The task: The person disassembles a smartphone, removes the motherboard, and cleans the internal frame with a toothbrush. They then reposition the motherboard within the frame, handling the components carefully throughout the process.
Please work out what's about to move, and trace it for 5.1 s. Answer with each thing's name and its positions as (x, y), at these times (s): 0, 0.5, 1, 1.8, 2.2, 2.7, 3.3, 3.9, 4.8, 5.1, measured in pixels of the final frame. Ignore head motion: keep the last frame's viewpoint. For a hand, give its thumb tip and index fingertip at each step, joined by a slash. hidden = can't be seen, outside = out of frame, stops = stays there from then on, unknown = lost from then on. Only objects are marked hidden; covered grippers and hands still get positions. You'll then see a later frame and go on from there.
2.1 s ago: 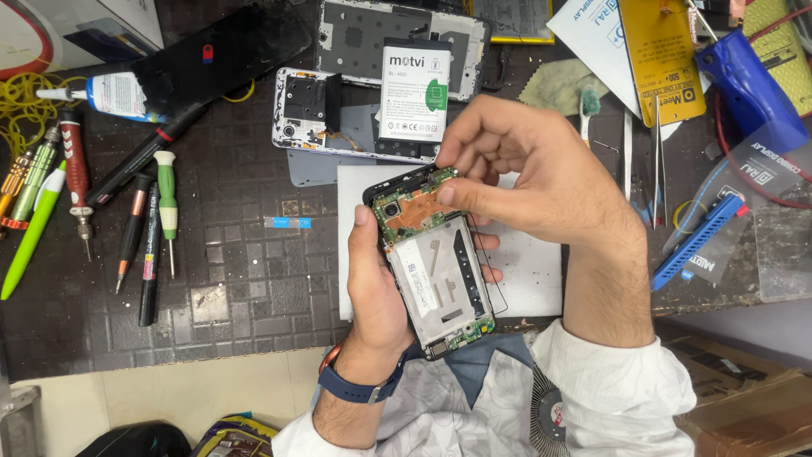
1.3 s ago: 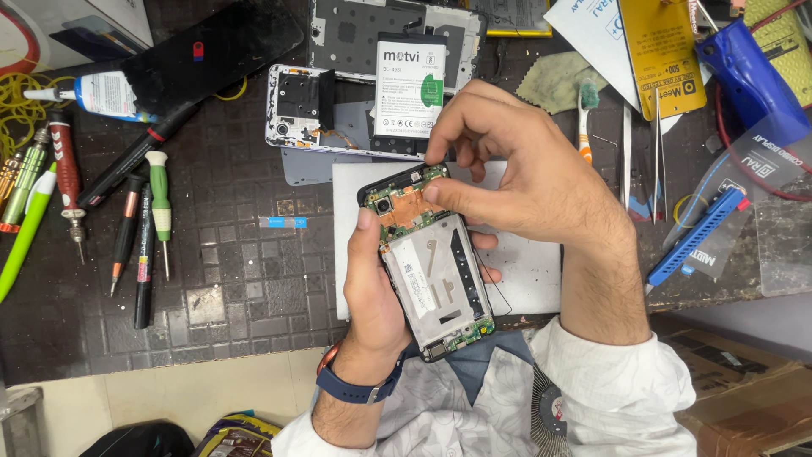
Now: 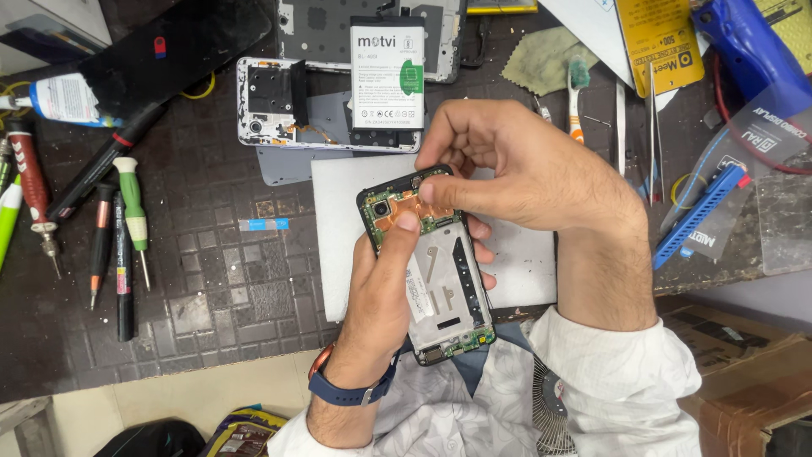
smartphone internal frame: (426, 264) (425, 261) (426, 261) (421, 262) (421, 265) (420, 264) (418, 261) (416, 255) (409, 271) (408, 269)
green motherboard with copper foil: (406, 206) (406, 202) (404, 203) (401, 203) (401, 206) (400, 207) (398, 204) (403, 196) (400, 193) (398, 140)
left hand: (404, 206)/(460, 212) (399, 207)/(452, 196) (396, 209)/(450, 200) (381, 223)/(446, 195) (343, 223)/(433, 181) (341, 225)/(434, 187) (333, 224)/(430, 187) (353, 226)/(438, 197) (332, 224)/(444, 217) (336, 225)/(435, 200)
right hand: (424, 197)/(425, 176) (432, 172)/(419, 147) (464, 210)/(426, 152) (458, 208)/(425, 153) (457, 211)/(424, 155) (438, 236)/(408, 159) (436, 226)/(407, 159) (430, 231)/(411, 164) (431, 212)/(423, 167) (444, 142)/(438, 131)

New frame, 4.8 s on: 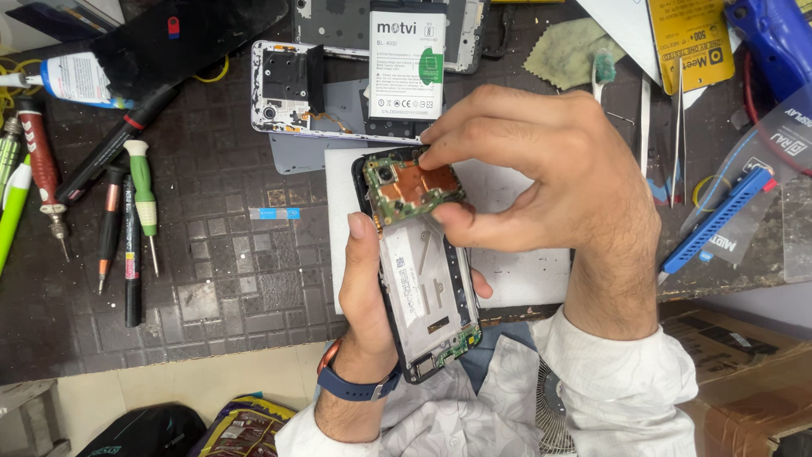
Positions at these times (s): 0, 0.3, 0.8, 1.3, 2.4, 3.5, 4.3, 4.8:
smartphone internal frame: (419, 267) (418, 265) (441, 248) (451, 238) (463, 240) stops
green motherboard with copper foil: (412, 185) (413, 129) (515, 38) (586, 26) (572, 36) (455, 140) (412, 175) (436, 178)
left hand: (340, 215)/(455, 211) (344, 216)/(447, 193) (376, 196)/(461, 170) (376, 199)/(426, 170) (413, 317)/(357, 241) (424, 186)/(413, 175) (421, 188)/(389, 154) (448, 190)/(420, 165)
right hand: (444, 206)/(438, 158) (462, 133)/(455, 120) (571, 32)/(532, 55) outside/(595, 25) (623, 1)/(580, 27) (457, 172)/(450, 126) (448, 185)/(444, 106) (473, 162)/(490, 149)

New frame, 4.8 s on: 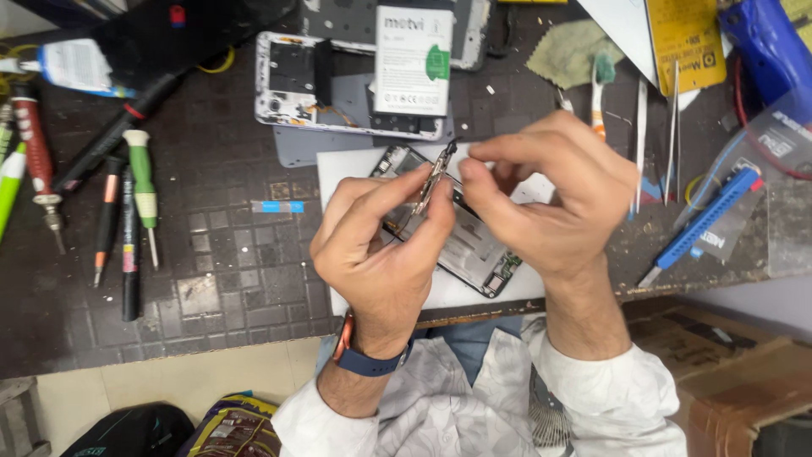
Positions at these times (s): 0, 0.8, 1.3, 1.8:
green motherboard with copper foil: (435, 178) (453, 183) (467, 183) (461, 182)
left hand: (446, 190)/(420, 165) (455, 204)/(440, 176) (465, 208)/(454, 175) (458, 210)/(448, 181)
right hand: (472, 163)/(488, 150) (469, 167)/(481, 156) (482, 171)/(486, 165) (481, 173)/(485, 170)

